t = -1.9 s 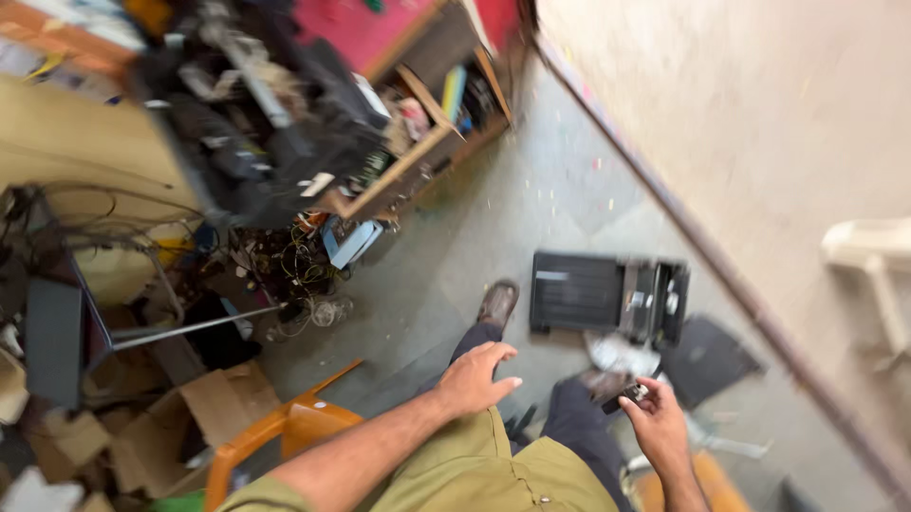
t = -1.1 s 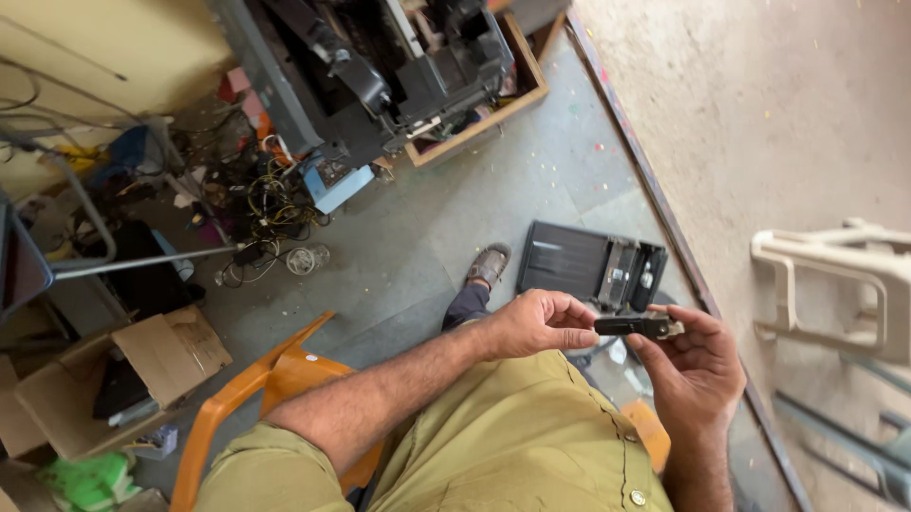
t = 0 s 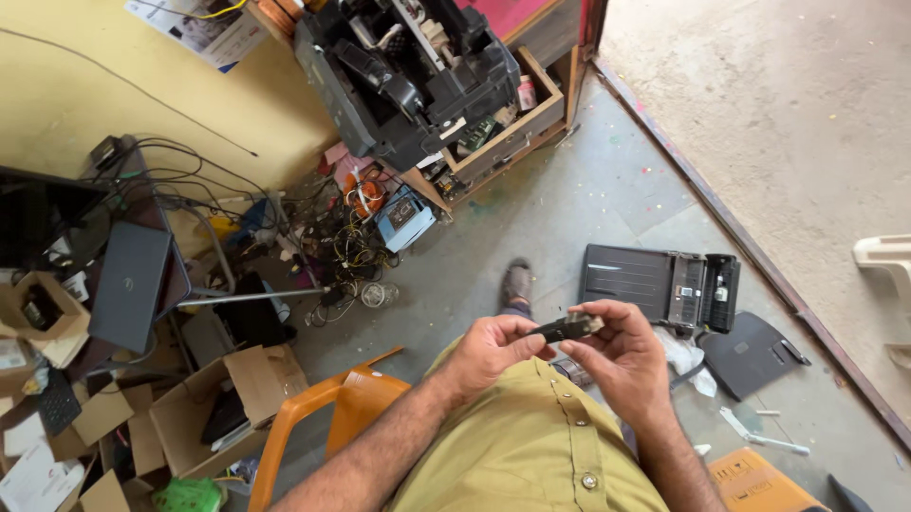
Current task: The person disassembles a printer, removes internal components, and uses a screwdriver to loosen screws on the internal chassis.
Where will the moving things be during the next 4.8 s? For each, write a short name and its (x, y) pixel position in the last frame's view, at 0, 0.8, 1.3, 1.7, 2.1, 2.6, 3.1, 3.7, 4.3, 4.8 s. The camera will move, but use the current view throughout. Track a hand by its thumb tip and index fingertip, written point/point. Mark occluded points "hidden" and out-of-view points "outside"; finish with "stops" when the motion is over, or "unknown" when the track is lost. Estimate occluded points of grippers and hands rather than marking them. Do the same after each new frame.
small black printer hinge part: (564, 329) (428, 277) (383, 233) (383, 170) (381, 156) (391, 132) (453, 106) (442, 100) (456, 117) (458, 116)
left hand: (537, 341)/(548, 343) (408, 278)/(423, 283) (365, 240)/(381, 238) (366, 184)/(380, 179) (364, 175)/(381, 174) (370, 145)/(387, 151) (369, 139)/(368, 131) (307, 196)/(305, 194) (311, 211)/(307, 210) (310, 216)/(308, 213)
right hand: (571, 347)/(587, 309) (436, 293)/(449, 267) (397, 249)/(407, 227) (404, 185)/(403, 153) (407, 158)/(396, 132) (407, 131)/(407, 115) (471, 113)/(469, 92) (452, 100)/(464, 91) (460, 110)/(482, 104) (465, 109)/(474, 104)

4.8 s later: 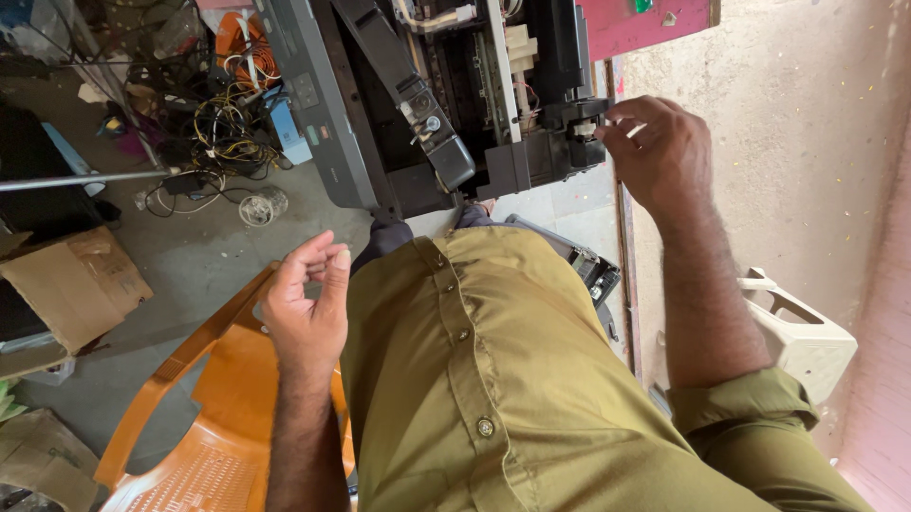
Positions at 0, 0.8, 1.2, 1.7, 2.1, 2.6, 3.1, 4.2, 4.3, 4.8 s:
green-handled screwdriver: (642, 4) (642, 4) (642, 4) (642, 4) (642, 4) (642, 4) (642, 4) (642, 4) (642, 4) outside
left hand: (342, 254)/(329, 234) (335, 261)/(320, 240) (346, 253)/(327, 230) (371, 250)/(351, 222) (323, 299)/(306, 292) (327, 348)/(315, 348) (341, 324)/(330, 317) (489, 231)/(491, 223) (490, 243)/(490, 232) (446, 297)/(443, 292)
right hand: (598, 128)/(611, 124) (641, 128)/(648, 118) (583, 134)/(634, 84) (590, 125)/(649, 75) (635, 86)/(660, 55) outside outside (667, 52)/(675, 23) (668, 22)/outside outside

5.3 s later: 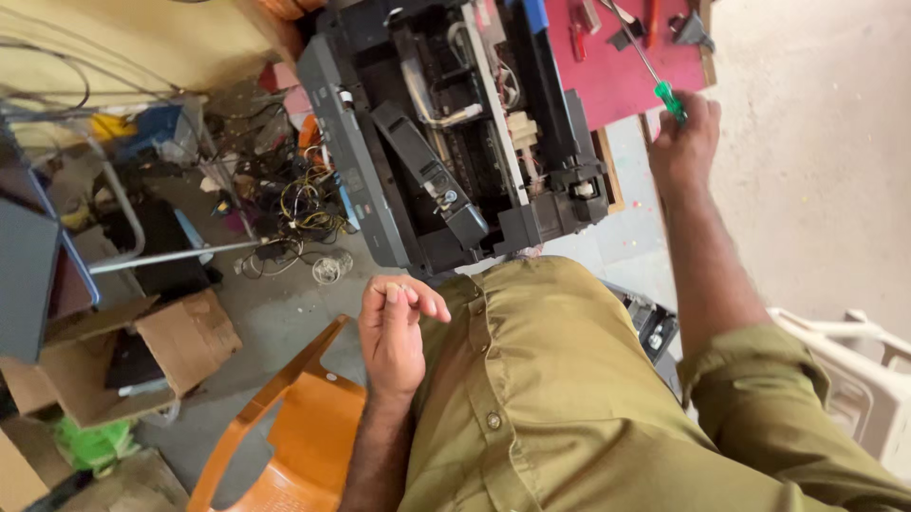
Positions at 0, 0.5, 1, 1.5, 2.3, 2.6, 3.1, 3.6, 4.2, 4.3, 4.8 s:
green-handled screwdriver: (659, 85) (718, 253) (710, 376) (714, 374) (710, 370) (710, 371) (706, 374) (711, 373) (665, 373) (661, 373) (639, 352)
tiny metal screw: hidden hidden (553, 242) (554, 241) (548, 241) (548, 240) (543, 242) (550, 245) (565, 216) (569, 214) (569, 207)
left hand: (394, 292)/(411, 302) (484, 239)/(486, 231) (545, 230)/(549, 231) (544, 235)/(549, 234) (540, 233)/(545, 234) (539, 235)/(546, 235) (538, 237)/(543, 236) (542, 240)/(547, 241) (555, 213)/(566, 214) (559, 214)/(570, 215) (558, 238)/(569, 210)
right hand: (672, 118)/(676, 98) (744, 278)/(764, 280) (750, 421)/(768, 422) (751, 416)/(769, 421) (748, 412)/(766, 417) (745, 412)/(762, 417) (739, 412)/(756, 419) (752, 410)/(771, 411) (684, 415)/(711, 429) (676, 413)/(702, 429) (649, 387)/(672, 404)

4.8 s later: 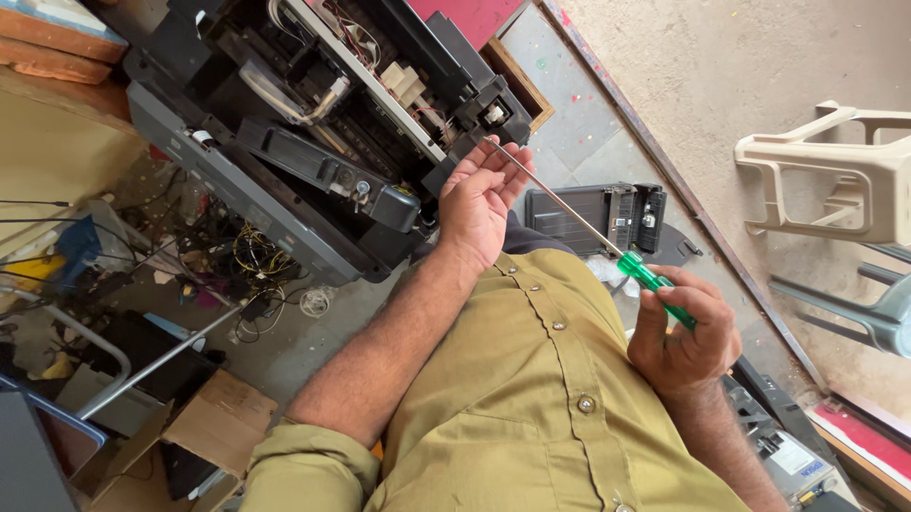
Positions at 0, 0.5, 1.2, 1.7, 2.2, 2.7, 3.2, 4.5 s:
green-handled screwdriver: (618, 255) (586, 246) (570, 231) (556, 208) (557, 202) (555, 197) (717, 239) outside
tiny metal screw: (490, 139) (472, 134) (473, 133) hidden hidden hidden hidden hidden
left hand: (500, 175)/(496, 142) (489, 181)/(489, 137) (496, 181)/(499, 136) (498, 180)/(503, 136) (495, 178)/(500, 139) (493, 179)/(500, 138) (455, 218)/(473, 211) (297, 389)/(276, 384)
right hand: (647, 282)/(675, 288) (599, 278)/(615, 278) (565, 267)/(568, 260) (533, 250)/(536, 235) (536, 237)/(532, 224) (533, 231)/(531, 215) (767, 259)/(791, 254) outside

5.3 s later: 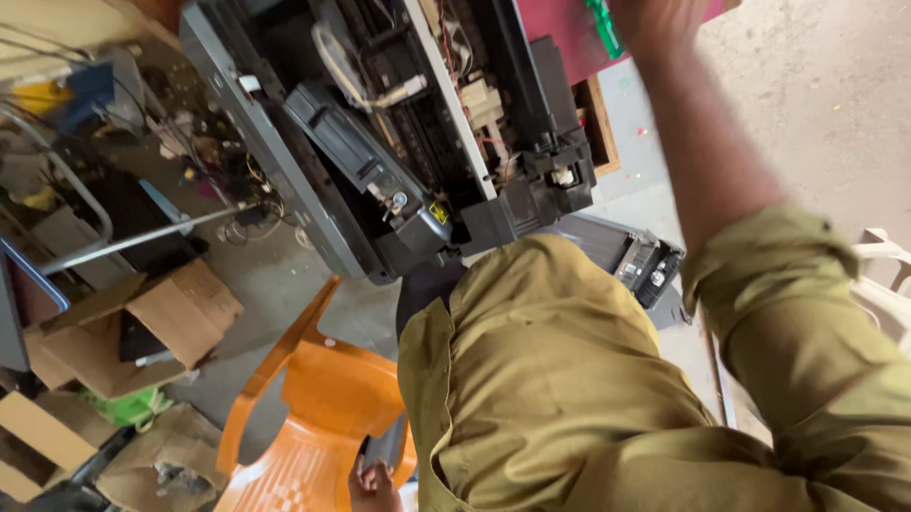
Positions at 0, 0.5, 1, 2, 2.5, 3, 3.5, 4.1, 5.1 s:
left hand: (375, 444)/(355, 442) (385, 449)/(368, 446) (364, 409)/(349, 402) (351, 368)/(337, 361) stops

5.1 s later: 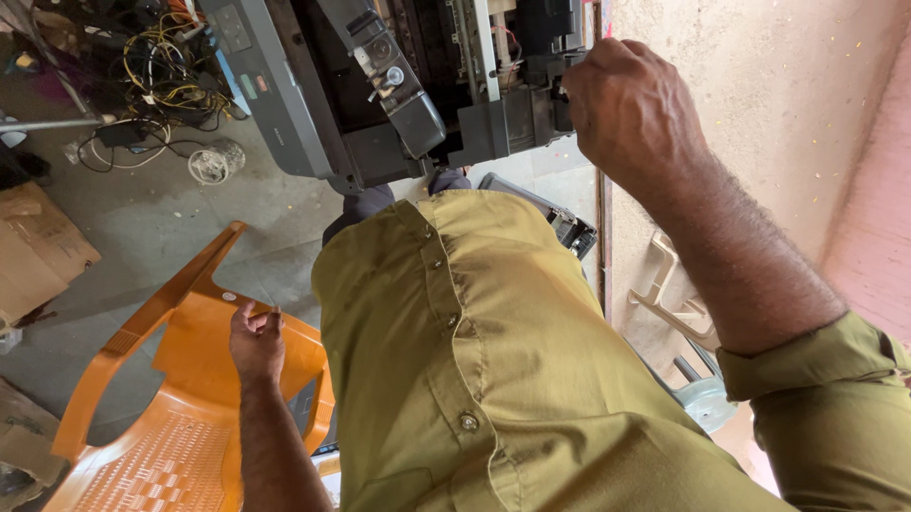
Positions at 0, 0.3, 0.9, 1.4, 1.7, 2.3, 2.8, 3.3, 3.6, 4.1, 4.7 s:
metal tweezers: hidden hidden (607, 91) (650, 130) (670, 134) (670, 128) (605, 106) (587, 100) (579, 96) (579, 93) (602, 79)
left hand: (277, 309)/(252, 304) (276, 311)/(251, 305) (266, 308)/(241, 303) (225, 315)/(197, 302) (240, 288)/(209, 271) (247, 284)/(216, 268) (248, 284)/(215, 266) (250, 283)/(218, 265) (252, 284)/(220, 265) (252, 291)/(219, 275) (248, 286)/(212, 269)
right hand: (587, 75)/(578, 85) (603, 62)/(593, 82) (627, 88)/(622, 99) (647, 134)/(667, 129) (671, 137)/(684, 133) (661, 127)/(679, 121) (607, 116)/(621, 108) (588, 105)/(594, 96) (583, 100)/(587, 88) (586, 88)/(587, 89) (614, 79)/(618, 80)

